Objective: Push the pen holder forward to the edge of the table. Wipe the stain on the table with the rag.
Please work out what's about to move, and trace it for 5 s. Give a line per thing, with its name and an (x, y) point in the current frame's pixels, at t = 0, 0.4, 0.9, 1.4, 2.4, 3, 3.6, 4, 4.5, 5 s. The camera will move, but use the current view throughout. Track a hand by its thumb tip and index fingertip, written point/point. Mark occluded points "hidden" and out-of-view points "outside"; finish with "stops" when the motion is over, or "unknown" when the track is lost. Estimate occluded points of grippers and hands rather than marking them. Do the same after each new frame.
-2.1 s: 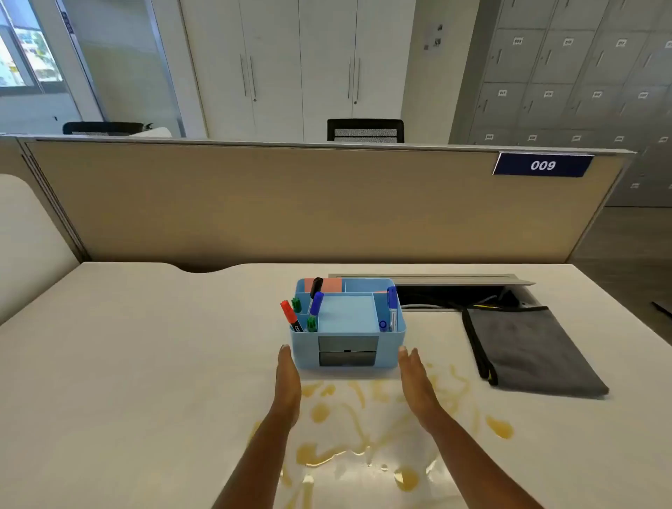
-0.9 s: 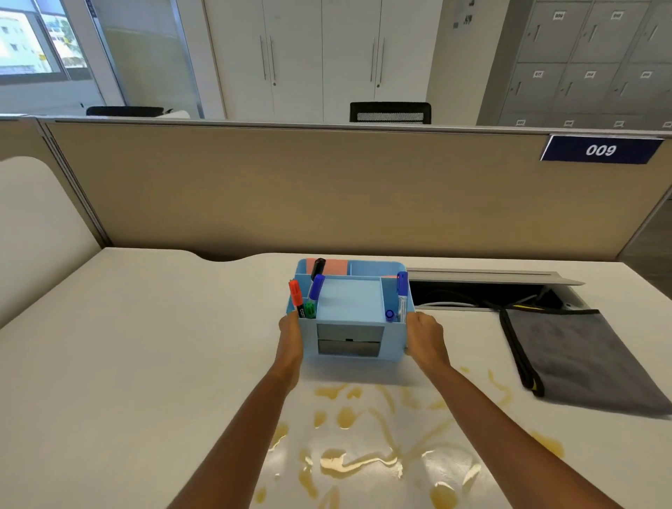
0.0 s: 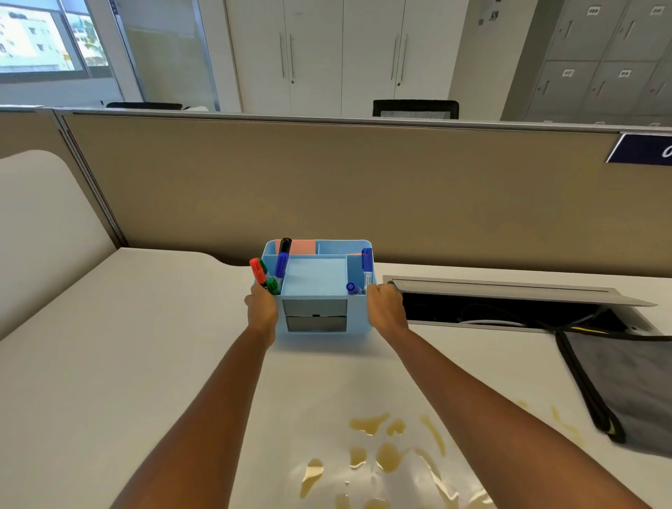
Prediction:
gray rag with black trim: (628, 388) (628, 388) (628, 388) (628, 388) (651, 384) (609, 508) (596, 489) outside (443, 501) (521, 409)
left hand: (255, 286)/(266, 288) (262, 294)/(270, 298) (295, 325)/(277, 319) (315, 405)/(297, 374) (292, 428)/(287, 396) (286, 434)/(287, 401) stops
right hand: (375, 286)/(372, 294) (375, 295)/(374, 302) (452, 337)/(460, 325) (652, 459)/(646, 415) outside outside (542, 475)/(571, 428) outside/(585, 465) outside/(418, 448) (490, 417)/(516, 377)

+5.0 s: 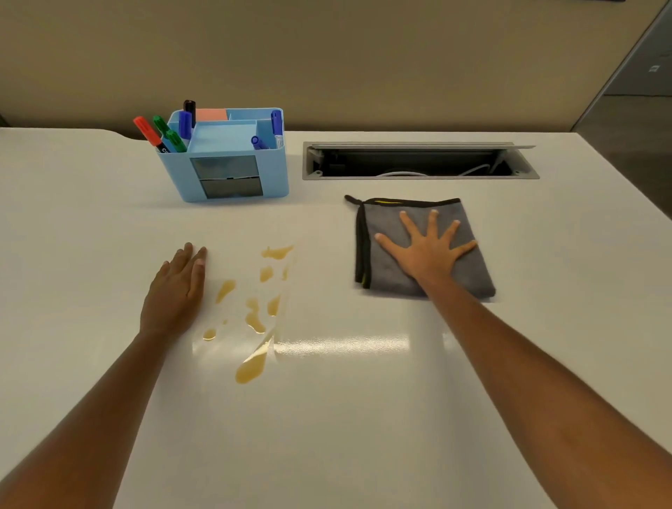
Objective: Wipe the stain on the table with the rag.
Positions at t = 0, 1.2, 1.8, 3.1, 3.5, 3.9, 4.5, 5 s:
gray rag with black trim: (420, 247) (477, 254) (456, 237) (480, 244) (305, 256) (281, 264) (253, 253) (244, 288)
left hand: (197, 263)/(201, 246) (194, 261)/(201, 246) (213, 241)/(209, 224) (210, 241)/(209, 223) (207, 227)/(206, 218) (323, 254)/(299, 219) (308, 257)/(282, 211) (292, 299)/(276, 251)
right hand: (379, 236)/(406, 208) (444, 242)/(467, 218) (409, 215)/(439, 196) (440, 219)/(484, 211) (261, 247)/(291, 210) (360, 224)/(358, 214) (407, 252)/(420, 230) (404, 253)/(420, 230)

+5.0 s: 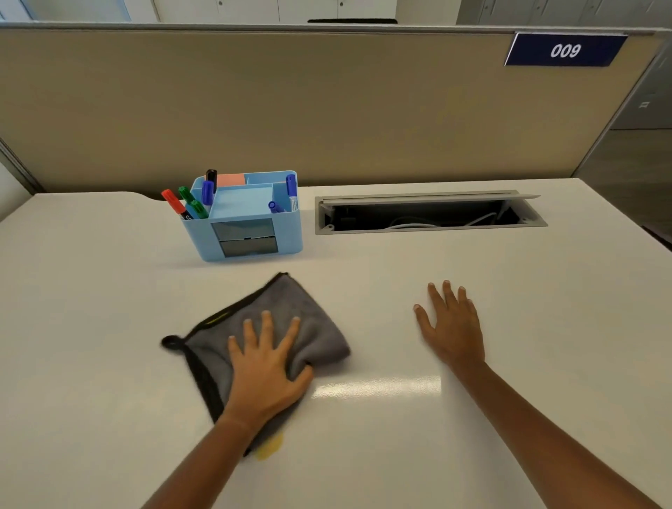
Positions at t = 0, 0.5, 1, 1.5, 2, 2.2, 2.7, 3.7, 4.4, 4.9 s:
gray rag with black trim: (262, 352) (245, 322) (298, 390) (216, 317) (220, 381) (315, 398) (351, 404) (578, 399) (358, 393) (405, 393)
left hand: (311, 365)/(294, 312) (288, 331)/(265, 287) (347, 421)/(332, 349) (253, 330)/(234, 284) (270, 401)/(233, 357) (367, 431)/(327, 400) (225, 372)/(234, 354) (227, 393)/(210, 363) (205, 375)/(203, 361) (215, 362)/(204, 353)
right hand: (420, 308)/(434, 284) (422, 312)/(434, 288) (434, 328)/(442, 313) (451, 355)/(454, 326) (451, 356)/(457, 329) (434, 351)/(440, 323) (255, 413)/(299, 383) (489, 356)/(542, 335) (276, 412)/(308, 360) (345, 420)/(357, 369)

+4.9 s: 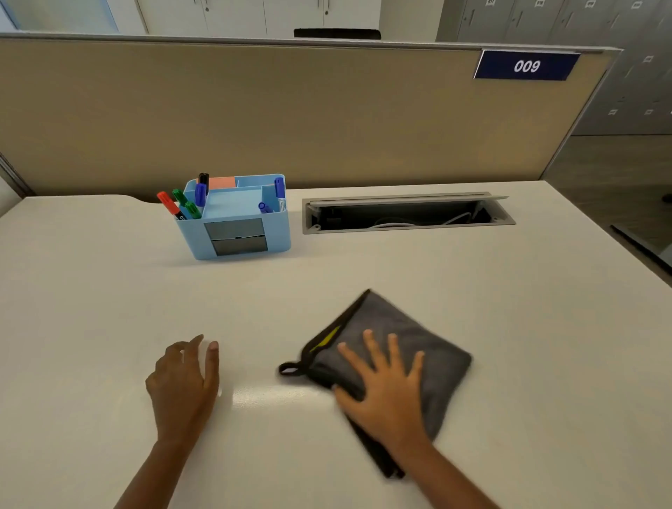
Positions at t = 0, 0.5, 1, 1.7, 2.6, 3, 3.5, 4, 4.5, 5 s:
gray rag with black trim: (384, 374) (536, 353) (357, 365) (490, 308) (467, 298) (458, 359) (483, 284) (310, 307) (377, 293) (297, 323)
left hand: (210, 349)/(199, 343) (226, 334)/(215, 318) (238, 326)/(221, 310) (242, 317)/(224, 318) (244, 319)/(225, 320) (246, 320)/(226, 326) (244, 322)/(227, 293) (244, 316)/(222, 285) (241, 310)/(223, 282) (317, 314)/(308, 281)
right hand: (330, 400)/(342, 355) (468, 326)/(498, 309) (303, 405)/(313, 366) (432, 295)/(455, 273) (414, 294)/(435, 267) (425, 387)/(424, 350) (428, 271)/(455, 253) (288, 342)/(272, 308) (330, 301)/(346, 271) (332, 339)/(321, 326)

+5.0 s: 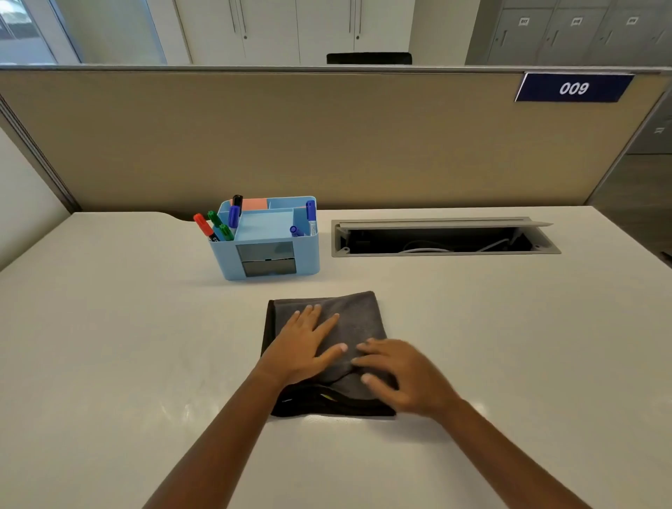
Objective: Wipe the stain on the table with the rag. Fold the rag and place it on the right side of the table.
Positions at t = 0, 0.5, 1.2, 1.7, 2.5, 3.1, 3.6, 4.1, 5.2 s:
gray rag with black trim: (327, 354) (311, 340) (299, 434) (266, 383) (431, 407) (421, 393) (421, 393) (419, 392) (526, 293)
left hand: (348, 346)/(338, 309) (356, 356)/(338, 305) (371, 461)/(316, 382) (308, 391)/(273, 331) (482, 436)/(461, 368) (376, 370)/(358, 350) (358, 321)/(355, 326) (371, 345)/(347, 348) (484, 278)/(463, 266)
right hand: (363, 375)/(352, 359) (449, 359)/(455, 329) (444, 361)/(454, 330) (450, 358)/(454, 331) (470, 344)/(466, 329) (476, 390)/(486, 367) (475, 391)/(485, 364) (473, 390)/(485, 373) (572, 278)/(573, 273)

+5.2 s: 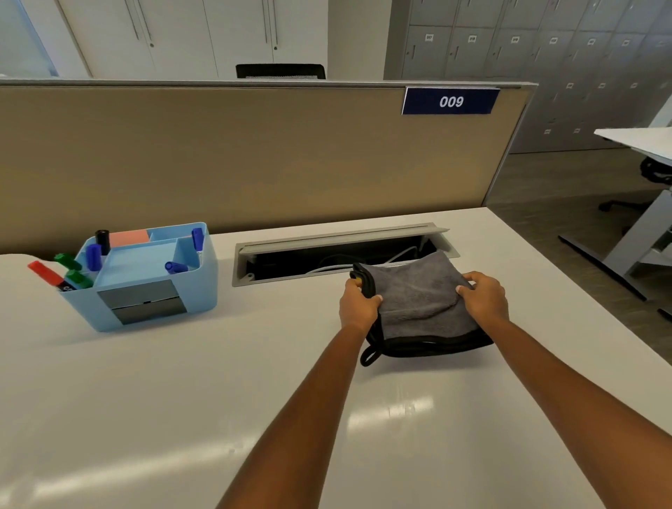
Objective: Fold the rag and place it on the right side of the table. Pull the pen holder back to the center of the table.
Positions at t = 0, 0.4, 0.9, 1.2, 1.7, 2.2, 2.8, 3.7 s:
light blue pen holder with markers: (142, 278) (142, 278) (142, 278) (142, 278) (142, 278) (140, 277) (143, 287) (233, 302)
gray rag with black trim: (423, 304) (441, 289) stops
left hand: (380, 296)/(362, 284) (403, 291)/(386, 270) (412, 324)/(402, 297) (364, 337)/(351, 308) (175, 332)/(161, 317) (63, 283)/(40, 293) (51, 295)/(60, 305) (156, 300)/(164, 314)
right hand: (461, 285)/(463, 279) (482, 270)/(487, 261) (467, 305)/(473, 290) (420, 333)/(424, 312) (279, 346)/(279, 318) (195, 253)/(213, 258) (203, 269)/(210, 275) (291, 286)/(295, 294)

